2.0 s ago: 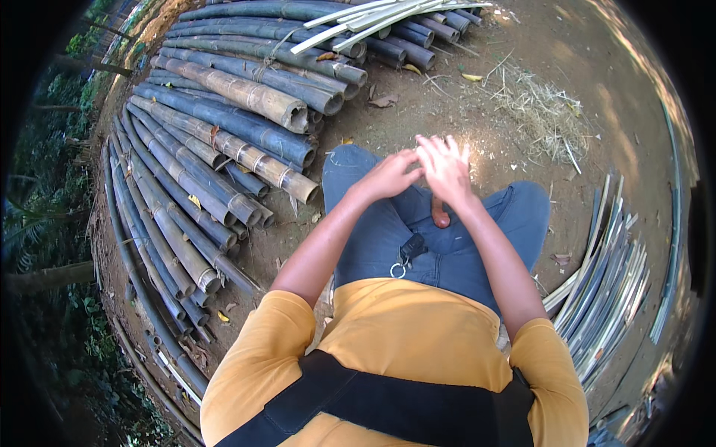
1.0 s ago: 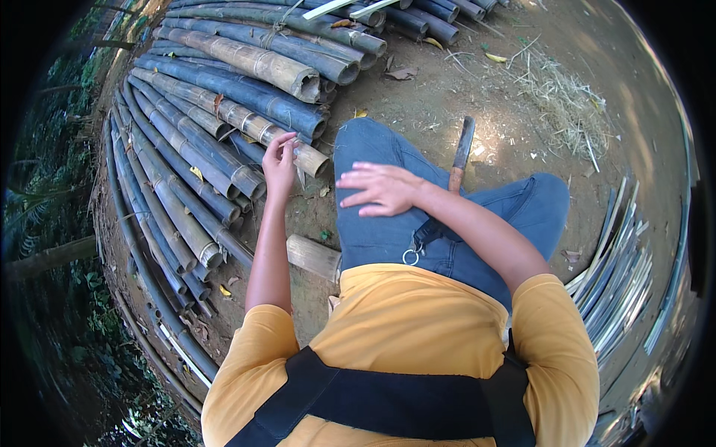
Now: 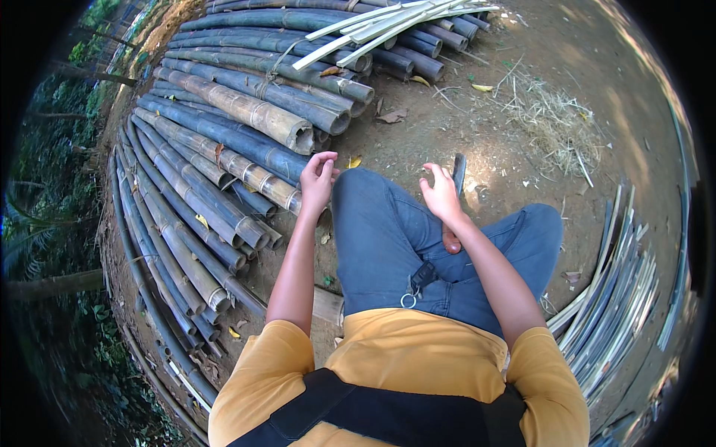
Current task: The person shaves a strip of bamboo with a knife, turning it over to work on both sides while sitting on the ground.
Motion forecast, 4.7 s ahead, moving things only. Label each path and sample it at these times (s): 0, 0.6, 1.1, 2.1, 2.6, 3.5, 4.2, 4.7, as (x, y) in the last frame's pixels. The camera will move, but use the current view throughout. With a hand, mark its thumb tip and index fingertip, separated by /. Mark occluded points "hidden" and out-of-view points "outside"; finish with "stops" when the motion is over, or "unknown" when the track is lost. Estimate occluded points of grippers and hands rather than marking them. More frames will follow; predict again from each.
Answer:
knife with wooden handle: (459, 192) (459, 192) (459, 192) (459, 192) (459, 192) (459, 192) (455, 197) (477, 185)
long pale bamboo strip: (394, 30) (394, 30) (398, 20) (489, 107) (501, 149) (431, 158) (430, 145) (439, 128)
left hand: (332, 160)/(336, 155) (366, 172)/(371, 170) (365, 166)/(370, 166) (365, 162)/(369, 160) (365, 164)/(368, 158) (410, 138)/(407, 125) (419, 129)/(417, 129) (411, 110)/(411, 114)
right hand: (422, 174)/(428, 165) (365, 51)/(375, 59) (350, 46)/(357, 52) (452, 155)/(447, 146) (460, 167)/(459, 169) (380, 176)/(372, 187) (443, 219)/(452, 219) (472, 189)/(468, 203)

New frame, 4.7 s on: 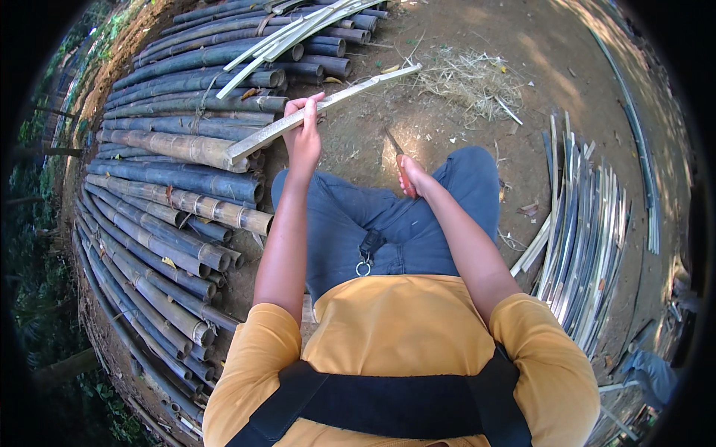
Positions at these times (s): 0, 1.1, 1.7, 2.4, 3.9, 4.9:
knife with wooden handle: (399, 154) (434, 132) (396, 127) (415, 101) (394, 93) (400, 97)
long pale bamboo strip: (324, 104) (283, 61) (204, 66) (200, 91) (207, 99) (214, 103)
left hand: (306, 102)/(310, 106) (244, 43)/(261, 50) (130, 75)/(146, 87) (112, 87)/(122, 103) (108, 95)/(119, 112) (106, 114)/(113, 130)
right hand: (394, 159)/(395, 173) (420, 156)/(425, 157) (404, 145)/(410, 150) (416, 116)/(420, 122) (395, 107)/(397, 113) (398, 99)/(401, 113)

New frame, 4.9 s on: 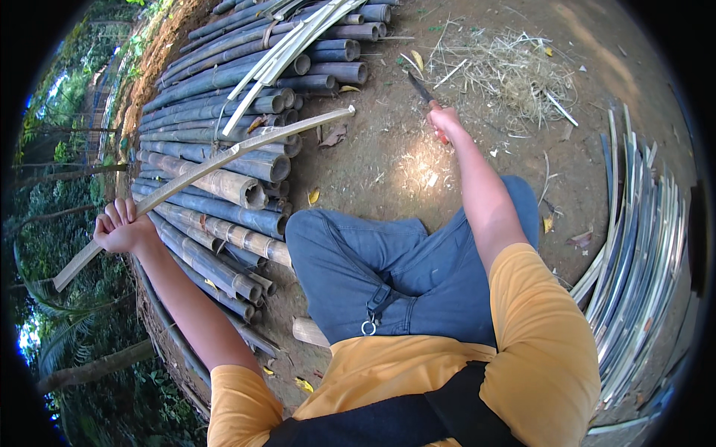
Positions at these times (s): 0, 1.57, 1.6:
knife with wooden handle: (430, 102) (351, 153) (348, 157)
long pale bamboo strip: (199, 171) (182, 205) (183, 205)
left hand: (99, 219)/(111, 232) (148, 182)/(176, 197) (150, 185)/(178, 199)
right hand: (427, 106)/(432, 122) (376, 219)/(392, 207) (379, 220)/(393, 210)

